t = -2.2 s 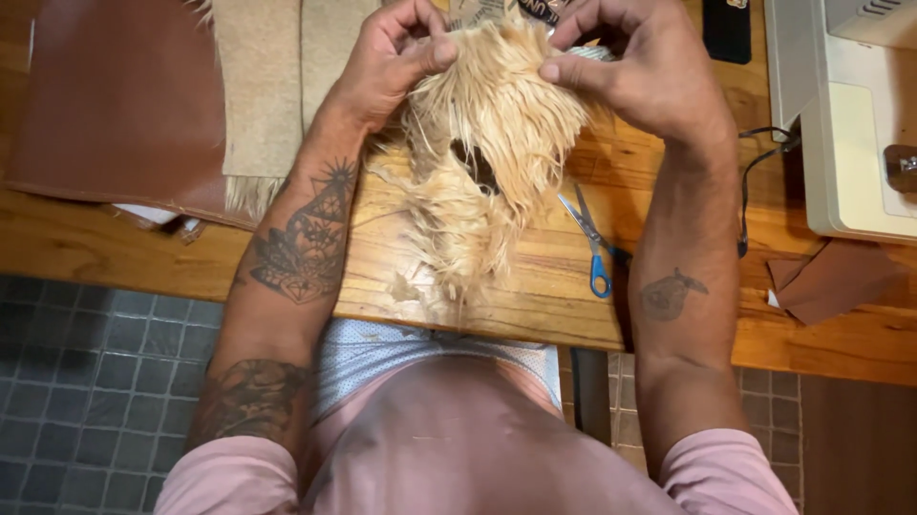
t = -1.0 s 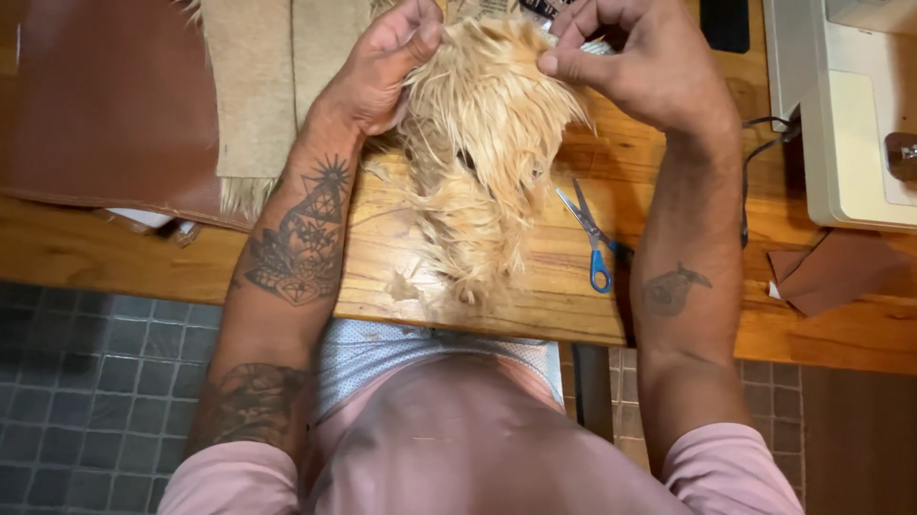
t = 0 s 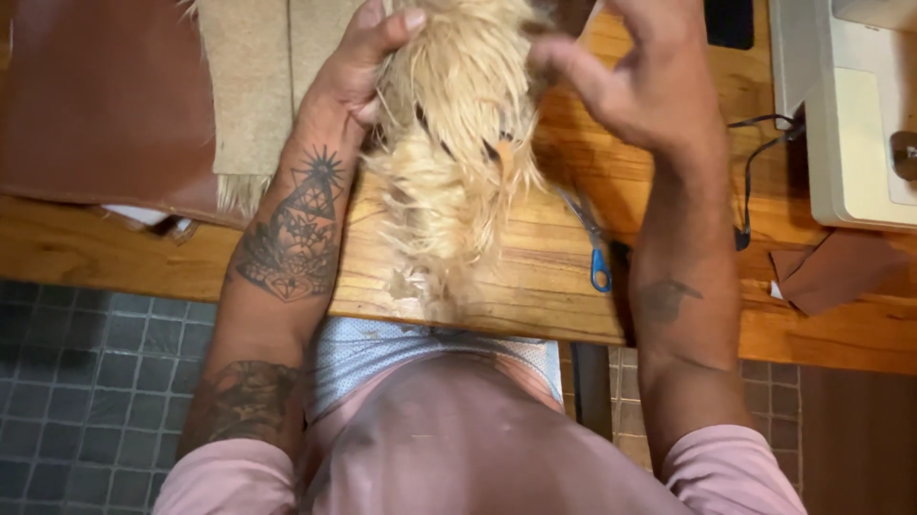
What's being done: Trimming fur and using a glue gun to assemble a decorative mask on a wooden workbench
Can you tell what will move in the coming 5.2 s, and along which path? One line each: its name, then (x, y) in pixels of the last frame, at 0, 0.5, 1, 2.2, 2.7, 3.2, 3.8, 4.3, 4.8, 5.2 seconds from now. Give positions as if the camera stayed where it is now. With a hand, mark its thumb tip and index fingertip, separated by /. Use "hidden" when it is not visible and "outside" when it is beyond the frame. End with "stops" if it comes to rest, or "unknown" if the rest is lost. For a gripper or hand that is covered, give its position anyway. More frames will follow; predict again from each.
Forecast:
fur-covered newspaper mask: (451, 157) (445, 131) (442, 128) (438, 128) (445, 128) (465, 144) (443, 114) (434, 98) stops
strip of blond faux fur: (466, 69) (436, 47) (438, 43) (444, 44) (451, 48) (471, 60) (462, 84) (458, 111) (481, 186) (495, 223)
left hand: (426, 20)/outside (430, 12)/(411, 2) (431, 7)/(414, 3) (390, 4)/outside (408, 7)/outside (446, 28)/(446, 7) (385, 6)/(408, 18) (444, 136)/(440, 115) (474, 262)/(463, 241) (499, 278)/(474, 269)
right hand: (524, 45)/(544, 27) (444, 111)/(470, 80) (479, 79)/(482, 79) (536, 77)/(473, 68) (465, 101)/(490, 84) (509, 65)/(505, 68) (474, 92)/(480, 93) (469, 81)/(473, 74) (508, 159)/(526, 149) (484, 318)/(555, 201)

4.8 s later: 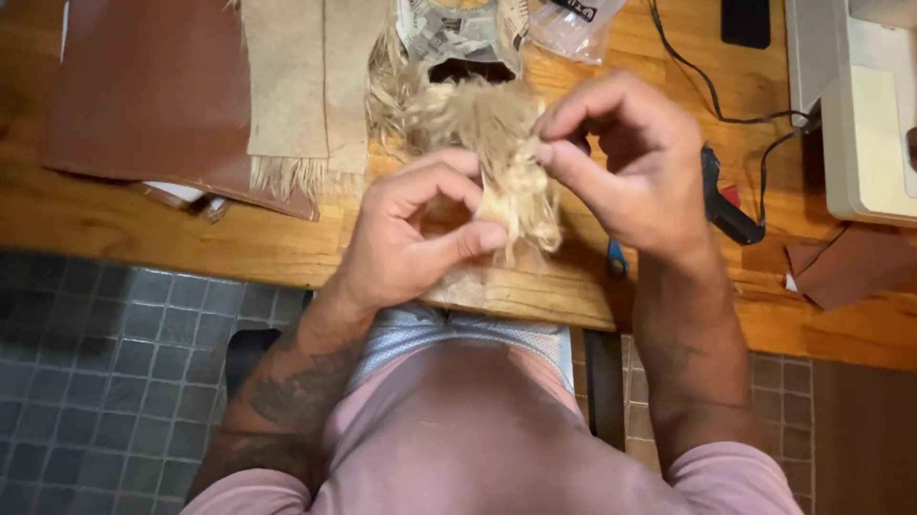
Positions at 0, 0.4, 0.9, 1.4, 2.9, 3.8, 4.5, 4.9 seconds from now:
strip of blond faux fur: (509, 164) (519, 204) (514, 200) (525, 232) (511, 280) (498, 275) (507, 258) (504, 249)
left hand: (501, 236)/(490, 217) (522, 256)/(498, 247) (516, 254)/(510, 256) (525, 290)/(508, 282) (488, 287)/(494, 282) (484, 262)/(483, 271) (486, 274)/(487, 271) (492, 278)/(496, 267)
right hand: (534, 141)/(553, 129) (507, 292)/(578, 180) (537, 238)/(540, 234) (551, 318)/(554, 309) (597, 264)/(605, 264) (535, 340)/(558, 347) (556, 248)/(555, 248) (509, 263)/(515, 264)

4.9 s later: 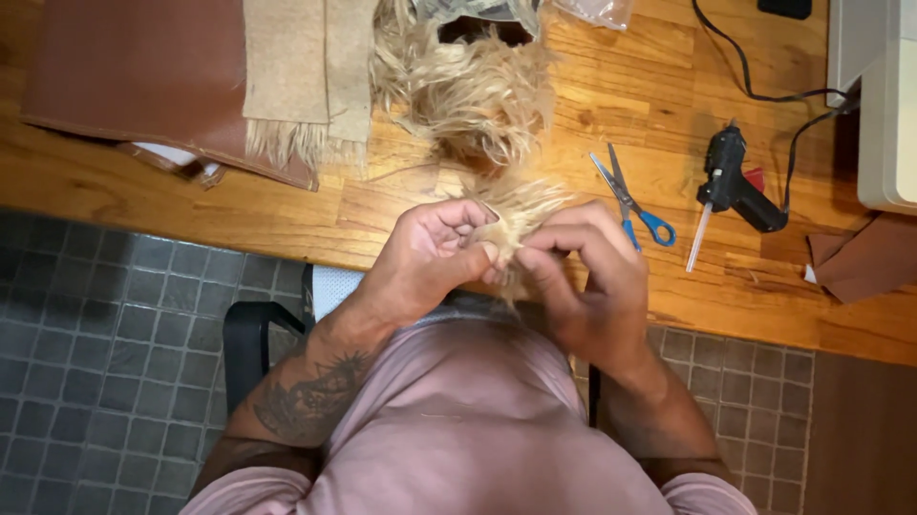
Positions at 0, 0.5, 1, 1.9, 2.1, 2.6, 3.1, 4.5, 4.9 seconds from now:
strip of blond faux fur: (516, 226) (507, 238) (519, 236) (524, 233) (517, 227) (535, 232) (511, 231) (517, 230) (521, 234)
left hand: (501, 256)/(506, 245) (523, 288)/(511, 226) (487, 252)/(498, 215) (506, 251)/(513, 275) (511, 254)/(519, 276) (521, 254)/(534, 273) (523, 277)/(491, 290) (537, 259)/(495, 279) (543, 270)/(516, 277)
right hand: (521, 241)/(527, 243) (521, 247)/(528, 249) (545, 240)/(548, 240) (592, 218)/(593, 214) (520, 273)/(551, 235) (599, 198)/(602, 207) (520, 243)/(532, 237) (533, 245)/(534, 238) (539, 236)/(545, 242)

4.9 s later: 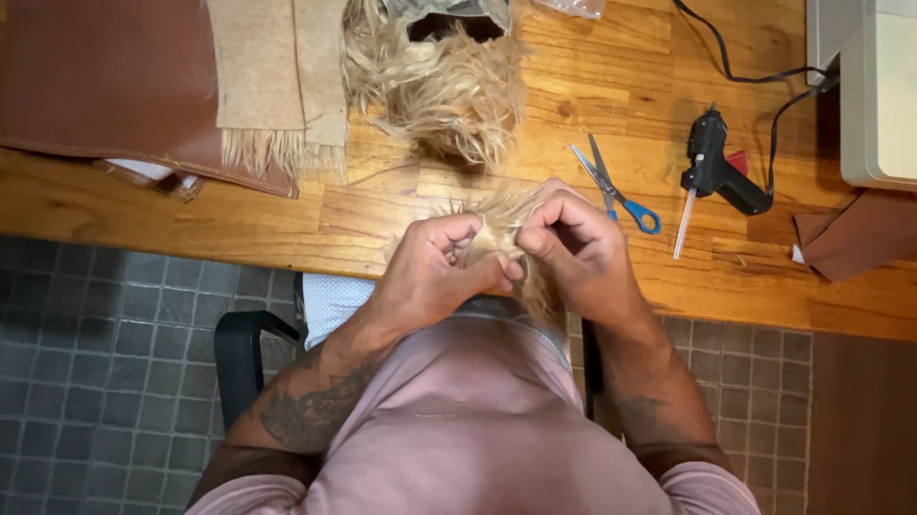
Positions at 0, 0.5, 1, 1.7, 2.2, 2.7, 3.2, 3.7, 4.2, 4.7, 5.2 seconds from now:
strip of blond faux fur: (502, 232) (503, 235) (507, 236) (513, 246) (508, 250) (502, 239) (498, 250) (508, 259) (520, 258) (527, 258) (534, 235)
blue-handled scissors: (610, 190) (610, 190) (610, 190) (610, 190) (604, 204) (598, 282) (590, 379) (560, 335) (546, 323) (537, 313) (633, 322)
left hand: (525, 267)/(498, 276) (519, 268)/(510, 273) (501, 266)/(469, 259) (501, 275)/(536, 228) (494, 283)/(528, 230) (507, 273)/(521, 246) (496, 295)/(519, 243) (494, 315)/(525, 264) (498, 319)/(537, 263) (495, 320)/(533, 266) (500, 316)/(540, 241)
right hand: (519, 233)/(527, 239) (515, 237)/(532, 237) (523, 221)/(532, 228) (597, 192)/(600, 184) (629, 240)/(624, 213) (630, 268)/(624, 280) (627, 408)/(584, 364) (604, 363)/(560, 330) (584, 364)/(545, 329) (568, 359)/(553, 335) (652, 347)/(623, 318)

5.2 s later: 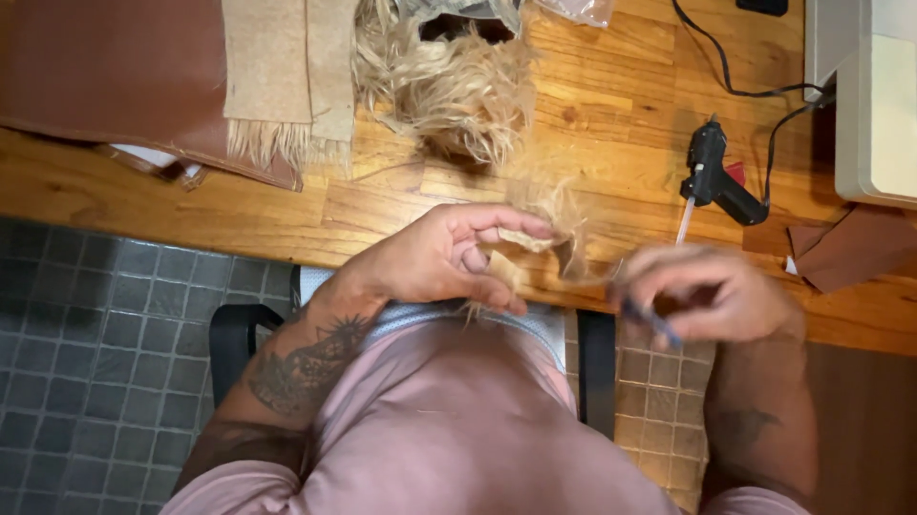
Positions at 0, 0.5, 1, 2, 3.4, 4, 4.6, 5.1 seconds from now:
fur-covered newspaper mask: (464, 72) (464, 72) (464, 72) (451, 36) (503, 153) (518, 160) (528, 166) (527, 166)
strip of blond faux fur: (542, 229) (562, 190) (580, 158) outside (509, 54) (522, 74) (536, 69) (548, 77)
blue-handled scissors: (642, 312) (621, 176) stops
left hand: (506, 308)/(547, 235) (554, 272)/(585, 207) (585, 255)/(600, 172) (492, 163)/(495, 103) (453, 27)/(429, 7) (461, 71)/(445, 69) (511, 107)/(476, 28) (504, 85)/(492, 45)
right hand: (654, 343)/(627, 314) (625, 210)/(630, 211) (621, 189)/(633, 187) outside (538, 50)/(551, 25) (568, 59)/(564, 50) (591, 66)/(604, 34) (552, 50)/(572, 43)

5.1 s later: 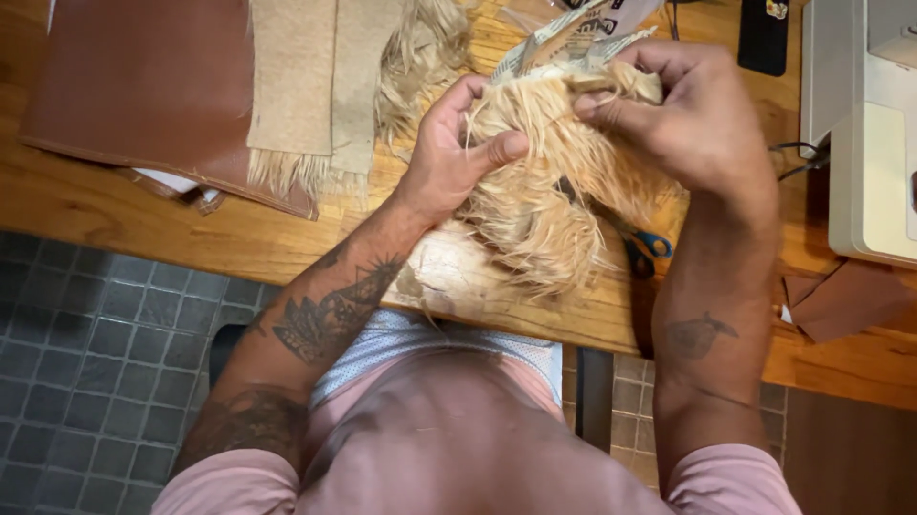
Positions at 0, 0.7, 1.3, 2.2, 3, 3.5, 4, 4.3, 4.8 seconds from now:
fur-covered newspaper mask: (542, 212) (541, 210) (534, 204) (526, 214) (519, 209) (523, 213) (525, 219) (512, 224) (500, 219)
strip of blond faux fur: (566, 132) (573, 132) (564, 114) (554, 138) (554, 130) (549, 130) (540, 136) (536, 136) (522, 123)
left hand: (525, 138)/(513, 98) (524, 143)/(493, 97) (515, 125)/(523, 100) (492, 138)/(499, 104) (473, 93)/(467, 95) (482, 95)/(476, 95) (479, 101)/(468, 99) (468, 92)/(464, 77) (498, 118)/(502, 77)
right hand: (571, 108)/(590, 103) (569, 107)/(580, 86) (543, 118)/(591, 87) (563, 107)/(592, 95) (580, 90)/(600, 81) (570, 100)/(595, 81) (576, 103)/(616, 11) (567, 109)/(576, 59) (548, 99)/(573, 29)

